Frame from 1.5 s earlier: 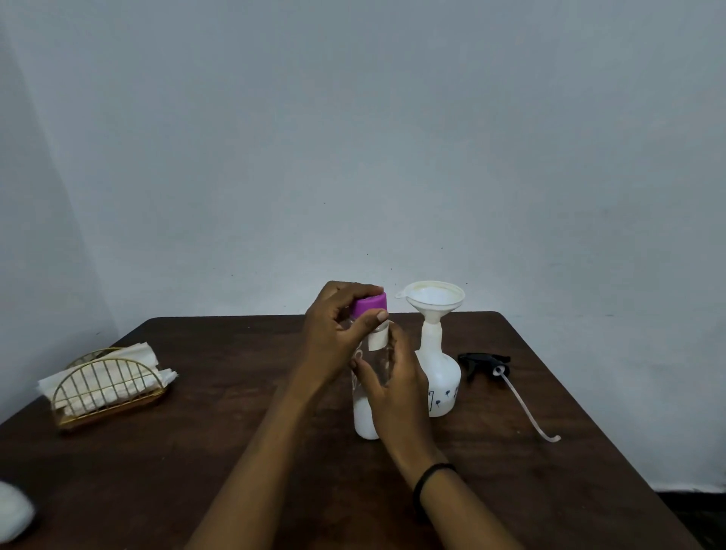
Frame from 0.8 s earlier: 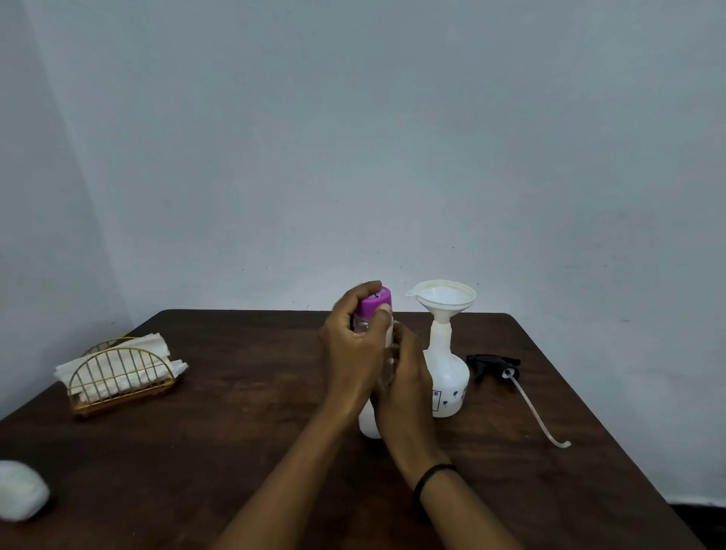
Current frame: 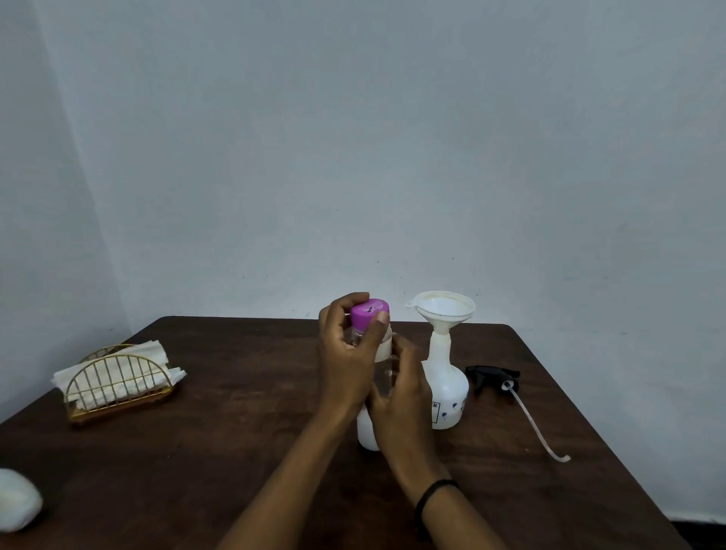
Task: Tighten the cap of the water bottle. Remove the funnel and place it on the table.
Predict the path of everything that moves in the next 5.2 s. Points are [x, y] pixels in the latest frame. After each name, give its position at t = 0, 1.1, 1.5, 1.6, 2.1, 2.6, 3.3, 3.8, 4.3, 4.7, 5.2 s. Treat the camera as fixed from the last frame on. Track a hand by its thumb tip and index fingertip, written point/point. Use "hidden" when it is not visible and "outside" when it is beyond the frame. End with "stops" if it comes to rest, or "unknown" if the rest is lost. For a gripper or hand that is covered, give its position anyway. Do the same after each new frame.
purple bottle cap: [370, 314] [368, 316] [374, 314] [374, 313] [374, 315] [373, 313] [371, 315] [365, 305] [290, 292] [269, 294] [268, 293]
clear water bottle: [375, 380] [374, 378] [376, 378] [375, 379] [375, 380] [376, 378] [375, 380] [356, 370] [284, 347] [269, 351] [276, 350]
left hand: [383, 311]/[372, 295] [346, 304]/[345, 309] [376, 310]/[361, 301] [376, 314]/[363, 309] [375, 311]/[374, 308] [382, 323]/[363, 312] [381, 322]/[368, 307] [373, 338]/[354, 299] [295, 331]/[276, 306] [283, 334]/[259, 310] [281, 316]/[252, 296]
right hand: [362, 370]/[384, 336] [361, 368]/[384, 331] [364, 368]/[387, 330] [365, 368]/[387, 330] [363, 367]/[387, 331] [365, 367]/[387, 328] [366, 369]/[384, 332] [356, 350]/[368, 325] [291, 337]/[287, 311] [276, 349]/[279, 325] [372, 301]/[377, 287]

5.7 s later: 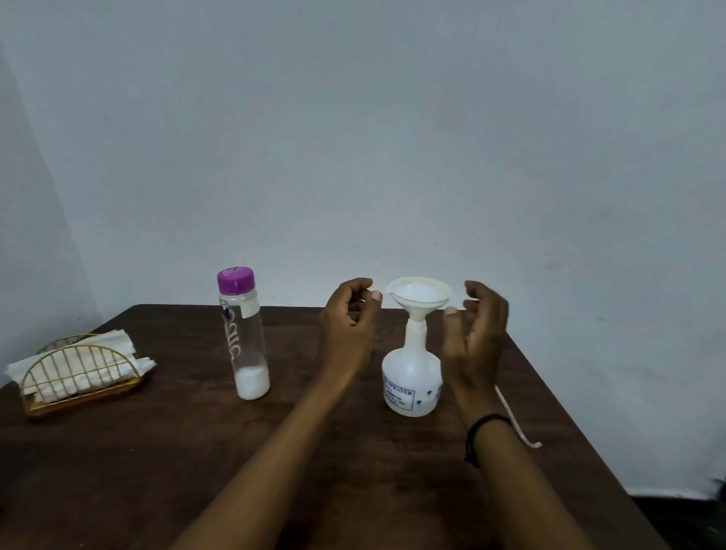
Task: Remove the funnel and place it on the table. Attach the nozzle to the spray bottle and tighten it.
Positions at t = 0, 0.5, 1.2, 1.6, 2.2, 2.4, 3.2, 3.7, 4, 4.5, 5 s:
white funnel: [419, 297] [420, 291] [348, 308] [336, 343] [327, 352] [326, 350] [310, 356] stops
black spray nozzle with tube: [465, 365] [465, 365] [465, 365] [465, 365] [465, 365] [465, 365] [459, 362] [489, 272] [513, 246] [491, 234] [416, 288]
left hand: [375, 293]/[374, 283] [387, 296]/[389, 280] [313, 295]/[315, 287] [305, 332]/[310, 326] [294, 350]/[299, 334] [304, 340]/[305, 325] [437, 387]/[415, 355] [437, 387]/[414, 349] stops
right hand: [454, 311]/[465, 286] [434, 305]/[449, 284] [417, 305]/[423, 282] [437, 311]/[442, 298] [468, 325]/[461, 324] [466, 335]/[473, 325] [469, 369]/[472, 362] [488, 290]/[499, 277] [501, 267]/[522, 254] [480, 257]/[507, 237] [419, 304]/[426, 288]

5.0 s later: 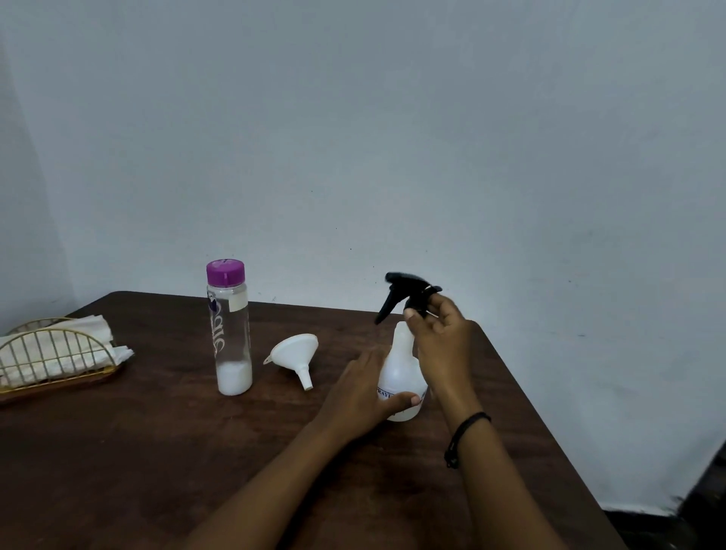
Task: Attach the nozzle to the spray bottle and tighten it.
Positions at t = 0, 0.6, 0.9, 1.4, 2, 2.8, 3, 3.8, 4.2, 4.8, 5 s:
black spray nozzle with tube: [408, 291] [393, 305] [392, 304] [398, 302] [386, 295] [399, 302] [399, 301] [409, 306] stops
right hand: [408, 308]/[415, 293] [390, 325]/[399, 316] [387, 325]/[401, 320] [393, 326]/[398, 320] [401, 324]/[407, 305] [395, 320]/[395, 318] [394, 318]/[399, 316] [387, 319]/[408, 324] [394, 320]/[402, 317] [388, 318]/[395, 319] [392, 322]/[387, 323]

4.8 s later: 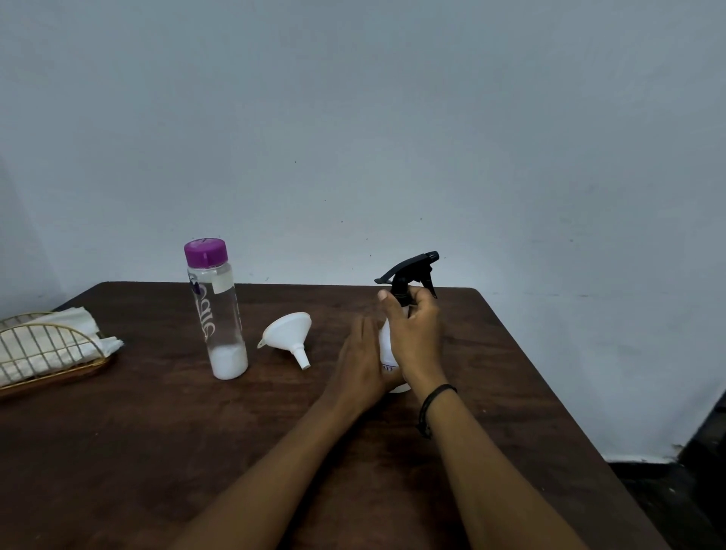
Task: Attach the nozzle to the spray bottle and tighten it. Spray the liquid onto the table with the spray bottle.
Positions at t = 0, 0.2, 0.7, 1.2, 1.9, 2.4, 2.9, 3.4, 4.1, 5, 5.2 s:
black spray nozzle with tube: [410, 273] [405, 273] [405, 271] [397, 275] [415, 280] [405, 281] [416, 280] [451, 340] [465, 382] [441, 266] [439, 270]
white spray bottle: [391, 350] [390, 348] [391, 349] [391, 349] [405, 367] [405, 362] [413, 363] [557, 435] [611, 465] [446, 340] [445, 342]
left hand: [412, 363]/[389, 333] [412, 364]/[385, 327] [414, 363]/[387, 313] [416, 364]/[383, 321] [428, 374]/[407, 327] [427, 369]/[402, 329] [406, 389]/[399, 330] [310, 325]/[321, 321] [325, 334]/[333, 334] [340, 347]/[344, 350] [340, 351]/[344, 354]
right hand: [383, 290]/[391, 291] [388, 294]/[383, 295] [387, 291]/[382, 295] [373, 300]/[376, 293] [387, 289]/[411, 277] [384, 290]/[386, 303] [391, 299]/[404, 284] [436, 367]/[424, 342] [455, 417]/[436, 376] [414, 271]/[421, 274] [407, 281]/[423, 283]

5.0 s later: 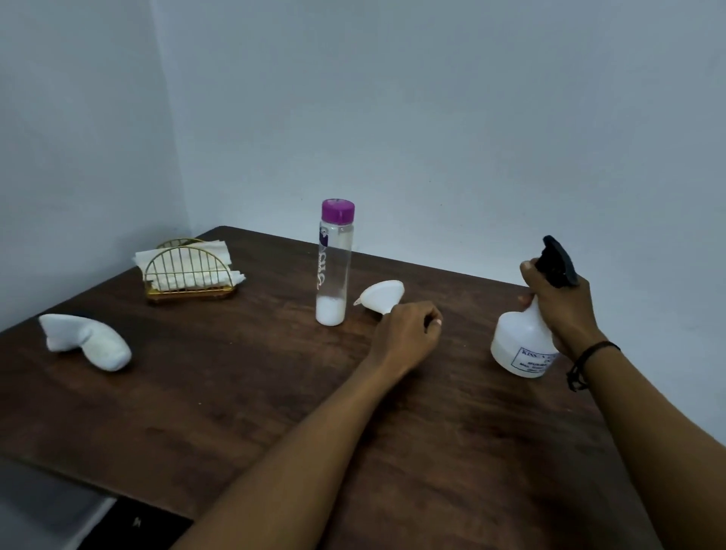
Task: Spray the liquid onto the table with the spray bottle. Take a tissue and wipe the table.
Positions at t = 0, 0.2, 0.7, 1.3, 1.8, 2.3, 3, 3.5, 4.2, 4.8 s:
white tissue: hidden hidden hidden hidden hidden [212, 241] [220, 247] [220, 238] [250, 236] [254, 234]
gold wire tissue holder: [188, 270] [188, 270] [188, 270] [188, 270] [188, 270] [196, 274] [202, 273] [202, 275] [238, 277] [240, 280]
left hand: [435, 319]/[438, 323] [435, 322]/[436, 326] [416, 280]/[419, 280] [162, 227]/[168, 227] [199, 251]/[199, 248] [204, 251]/[196, 239] [201, 256]/[197, 237] [203, 256]/[193, 233] [213, 266]/[209, 267] [203, 272]/[215, 275]
right hand: [523, 263]/[527, 267] [514, 271]/[525, 277] [428, 277]/[425, 274] [235, 246]/[239, 245] [224, 248]/[224, 252] [237, 224]/[242, 234] [238, 254]/[239, 233] [246, 236]/[247, 239] [269, 212]/[263, 217] [293, 201]/[292, 205]

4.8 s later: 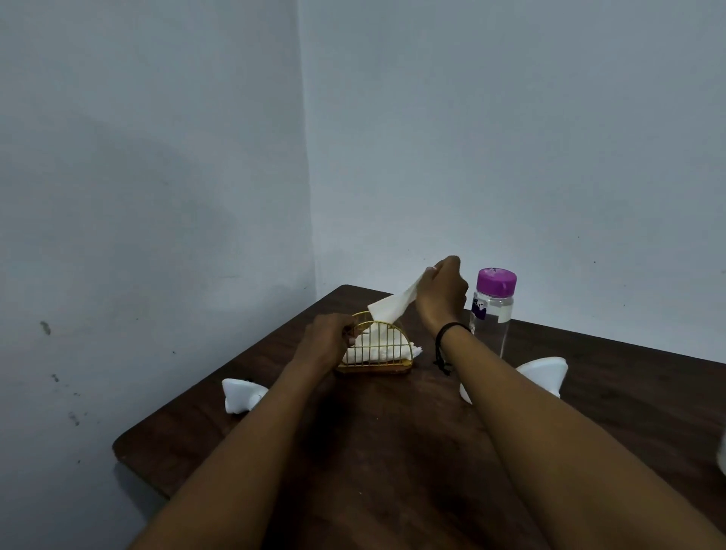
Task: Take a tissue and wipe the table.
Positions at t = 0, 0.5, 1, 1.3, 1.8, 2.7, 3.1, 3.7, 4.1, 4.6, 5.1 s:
white tissue: [397, 302] [396, 283] [448, 318] [520, 385] [640, 468] [719, 469] outside [710, 487] [709, 525] [661, 465] outside
left hand: [347, 337]/[358, 341] [351, 338]/[355, 340] [395, 296]/[418, 318] [480, 363]/[478, 344] [577, 400]/[577, 384] [642, 437]/[658, 436] [593, 469]/[639, 474] [610, 444]/[612, 428] [603, 440]/[605, 431] [595, 439]/[601, 431] [656, 498]/[665, 479]
right hand: [437, 268]/[435, 271] [425, 233]/[428, 238] [491, 255]/[495, 262] [582, 327]/[605, 331] [707, 471]/[716, 444] outside outside [678, 527]/[674, 470] outside/[652, 509] [633, 509]/[628, 456] outside/[705, 547]

